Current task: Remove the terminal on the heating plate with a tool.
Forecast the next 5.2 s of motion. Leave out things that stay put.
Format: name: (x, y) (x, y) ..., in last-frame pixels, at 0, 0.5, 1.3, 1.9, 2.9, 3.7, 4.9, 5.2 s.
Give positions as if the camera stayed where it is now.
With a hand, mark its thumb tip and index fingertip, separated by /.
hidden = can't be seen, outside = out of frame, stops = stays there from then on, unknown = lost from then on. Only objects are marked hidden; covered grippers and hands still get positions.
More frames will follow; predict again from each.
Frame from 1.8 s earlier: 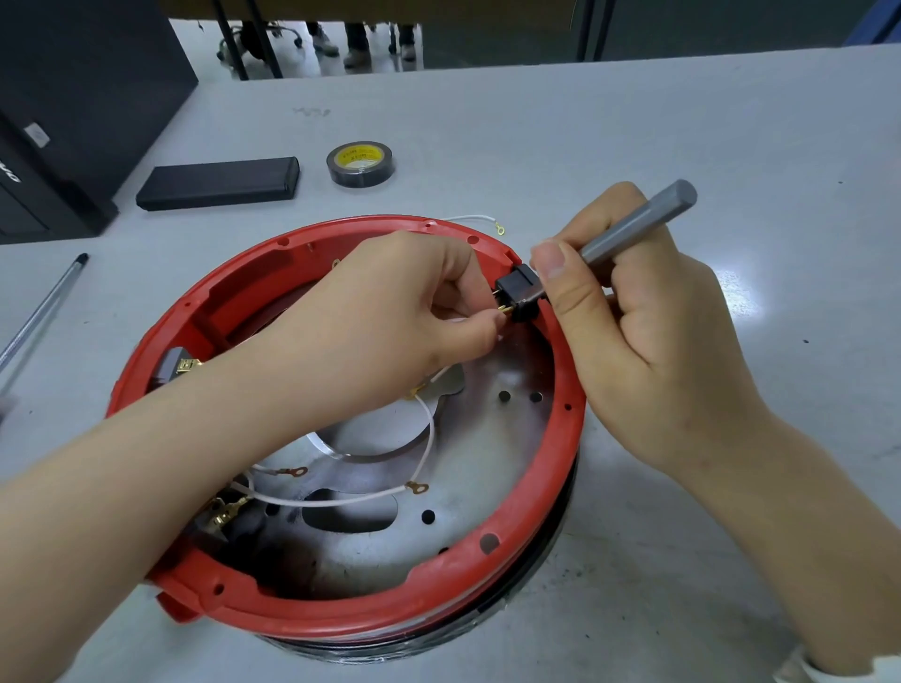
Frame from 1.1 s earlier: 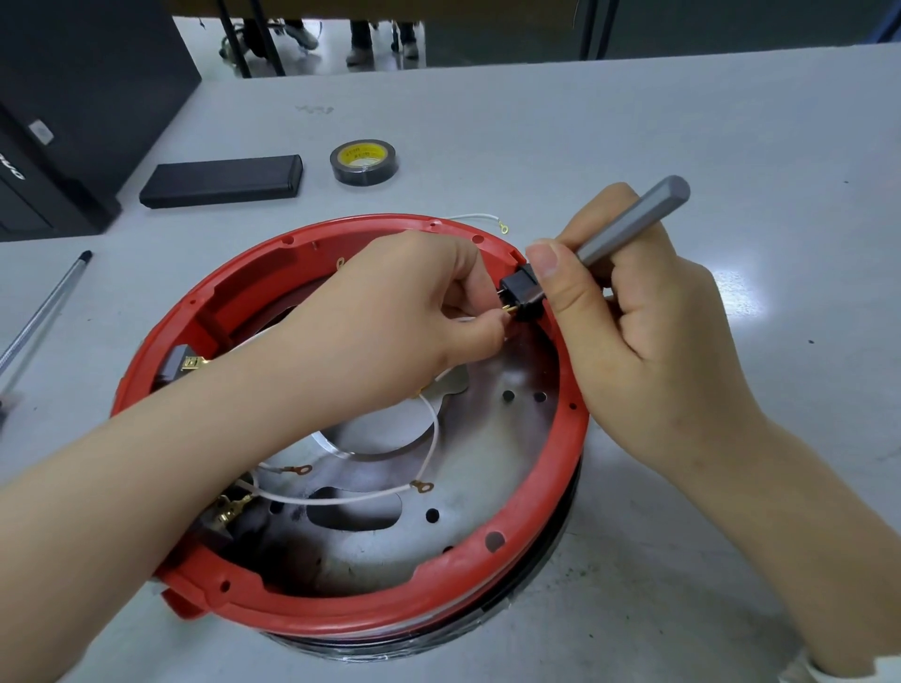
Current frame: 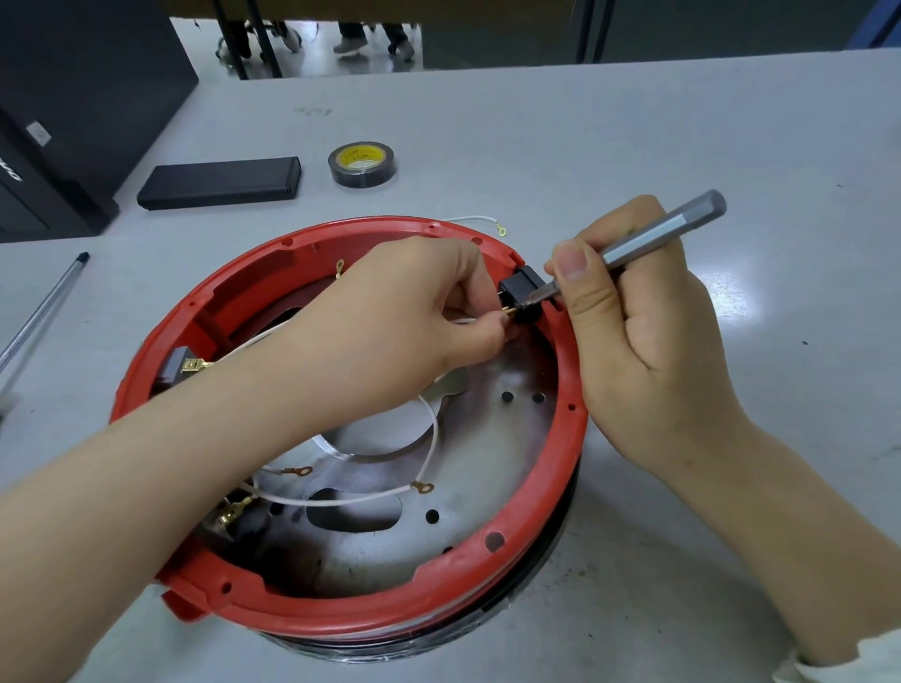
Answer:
slim gray precision screwdriver: (622, 252) (617, 235) (619, 277) (611, 296) (624, 300) hidden (620, 334) (621, 331)
right hand: (554, 247)/(562, 269) (546, 233)/(570, 268) (553, 259)/(557, 294) (542, 280)/(539, 308) (565, 250)/(603, 331) unknown

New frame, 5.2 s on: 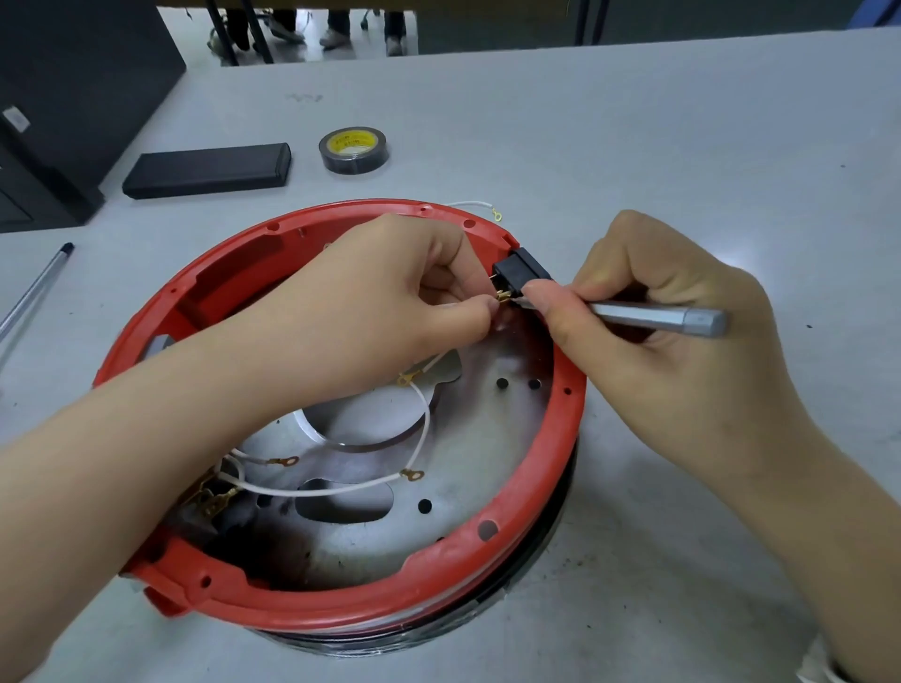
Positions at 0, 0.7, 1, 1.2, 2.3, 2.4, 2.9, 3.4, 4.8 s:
slim gray precision screwdriver: (619, 313) (622, 288) (623, 274) (622, 289) (624, 290) (621, 291) (624, 281) (680, 225) (697, 70)
short white wire with brass terminals: hidden hidden hidden hidden hidden hidden hidden (411, 234) (477, 153)
left hand: (497, 308)/(489, 320) (491, 307)/(481, 320) (489, 308)/(479, 318) (487, 307)/(478, 318) (482, 308)/(477, 319) (484, 308)/(475, 319) (483, 308)/(474, 318) (473, 241)/(460, 251) (412, 135)/(419, 170)
right hand: (542, 279)/(603, 320) (549, 259)/(606, 299) (549, 251)/(608, 292) (546, 253)/(607, 301) (557, 251)/(618, 301) (551, 255)/(612, 305) (551, 245)/(614, 293) (614, 166)/(616, 179) (551, 133)/(582, 136)

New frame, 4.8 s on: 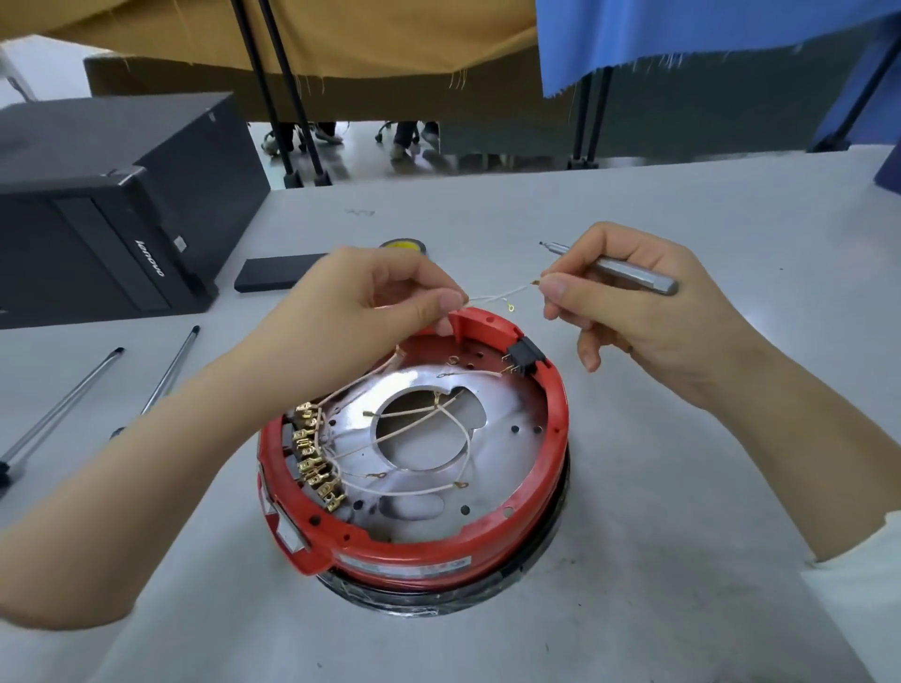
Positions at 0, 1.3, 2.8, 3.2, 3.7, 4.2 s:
slim gray precision screwdriver: (610, 266) (584, 297) (553, 312) (561, 311) (569, 311) (548, 322)
short white wire with brass terminals: (500, 296) (471, 306) stops
left hand: (467, 291)/(469, 307) (501, 352)/(501, 349) (511, 382)/(513, 392) (513, 383)/(511, 393) (521, 375)/(519, 383) (513, 384)/(515, 390)
right hand: (540, 287)/(554, 295) (557, 271)/(539, 286) (517, 313)/(532, 338) (523, 305)/(541, 334) (522, 304)/(548, 326) (510, 313)/(536, 336)

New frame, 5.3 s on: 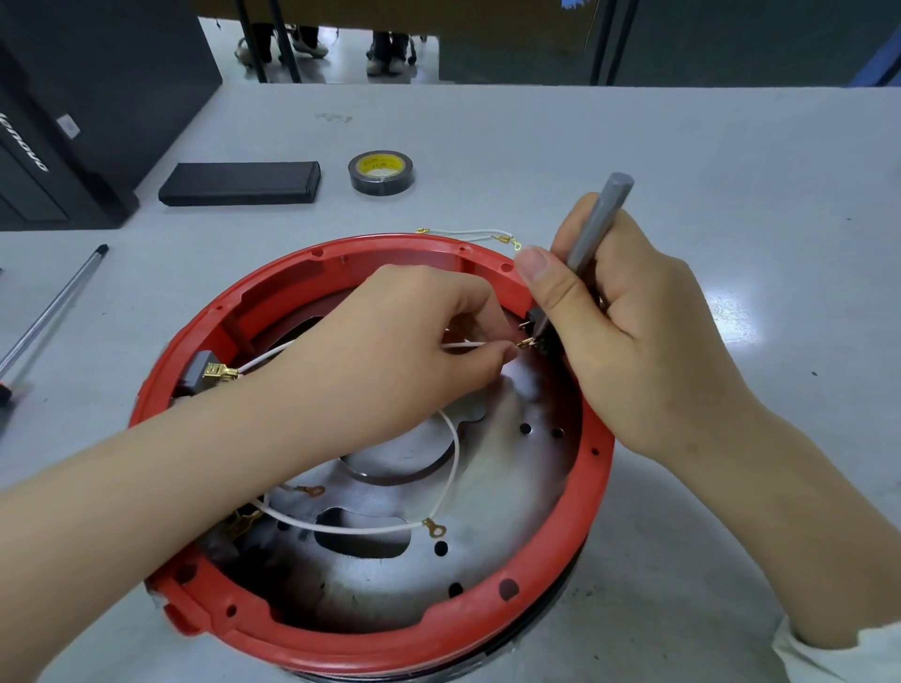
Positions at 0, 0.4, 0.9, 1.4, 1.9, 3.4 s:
slim gray precision screwdriver: (583, 255) (561, 270) (559, 265) (536, 283) (568, 276) (570, 270)
left hand: (523, 345)/(515, 360) (519, 341)/(511, 365) (518, 343)/(511, 365) (507, 350)/(496, 371) (515, 345)/(507, 369) (514, 340)/(507, 362)
right hand: (523, 247)/(558, 287) (510, 259)/(539, 268) (507, 256)/(534, 267) (483, 281)/(525, 288) (511, 266)/(541, 285) (514, 264)/(551, 294)

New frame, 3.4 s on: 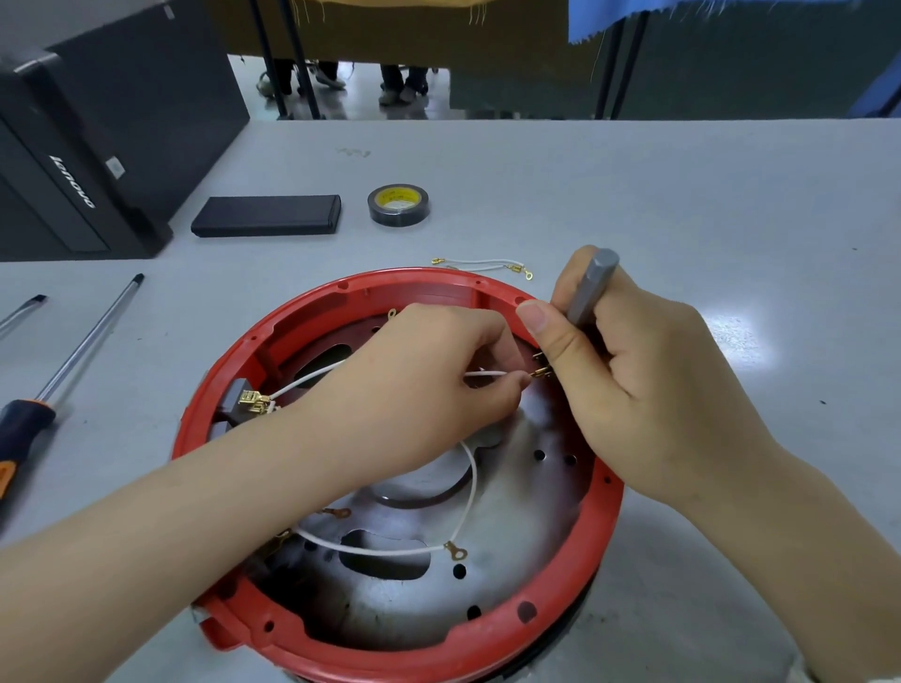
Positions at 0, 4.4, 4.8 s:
slim gray precision screwdriver: (581, 307) (620, 365) (575, 370)
short white wire with brass terminals: (483, 373) (473, 383) (467, 386)
left hand: (527, 368)/(521, 389) (504, 380)/(472, 395) (501, 376)/(473, 391)
right hand: (529, 301)/(563, 328) (516, 374)/(562, 365) (534, 364)/(555, 366)

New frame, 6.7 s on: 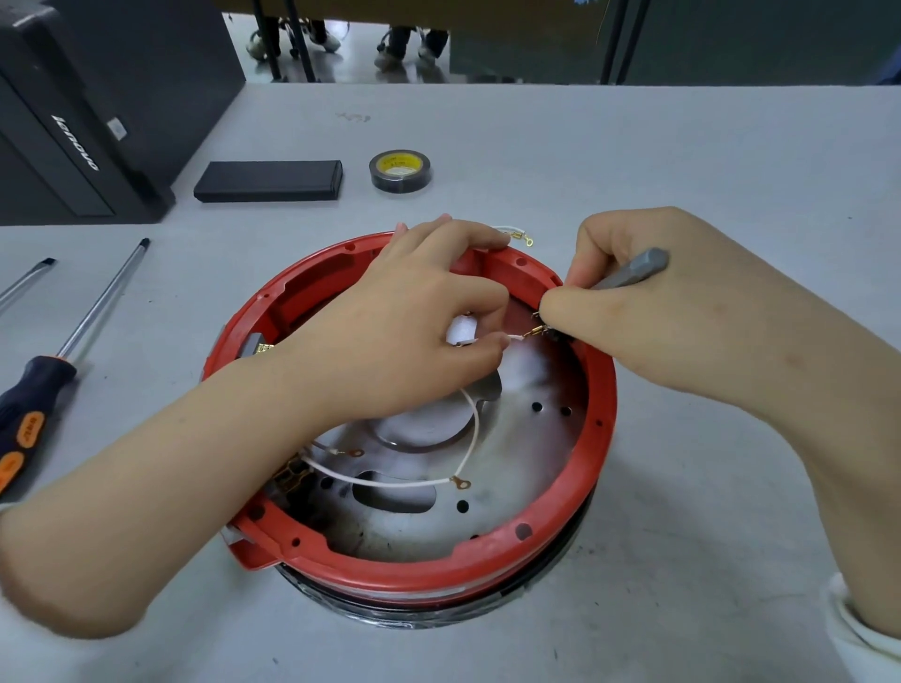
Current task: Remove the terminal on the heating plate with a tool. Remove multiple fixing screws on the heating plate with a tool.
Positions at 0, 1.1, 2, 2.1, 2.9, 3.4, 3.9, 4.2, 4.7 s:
slim gray precision screwdriver: (610, 286) (599, 276) (629, 272) (634, 272) (597, 253) (562, 234) (580, 251) (603, 267) (483, 272)
round red cooker base: (408, 420) (408, 420) (408, 420) (408, 420) (408, 420) (408, 420) (408, 419) (441, 415) (475, 432)
short white wire with brass terminals: (480, 339) (478, 339) (479, 342) (477, 340) (508, 273) (490, 246) hidden hidden hidden
left hand: (503, 339)/(476, 351) (503, 338)/(478, 351) (499, 338)/(476, 358) (493, 337)/(473, 357) (506, 279)/(500, 294) (449, 268)/(448, 238) (451, 315)/(422, 226) (370, 271)/(376, 245) (341, 306)/(357, 245)
right hand: (539, 307)/(561, 310) (540, 302)/(562, 309) (564, 287)/(586, 313) (568, 292)/(610, 311) (519, 270)/(510, 273) (527, 236)/(521, 237) (506, 271)/(510, 248) (557, 294)/(541, 256) (434, 326)/(405, 258)

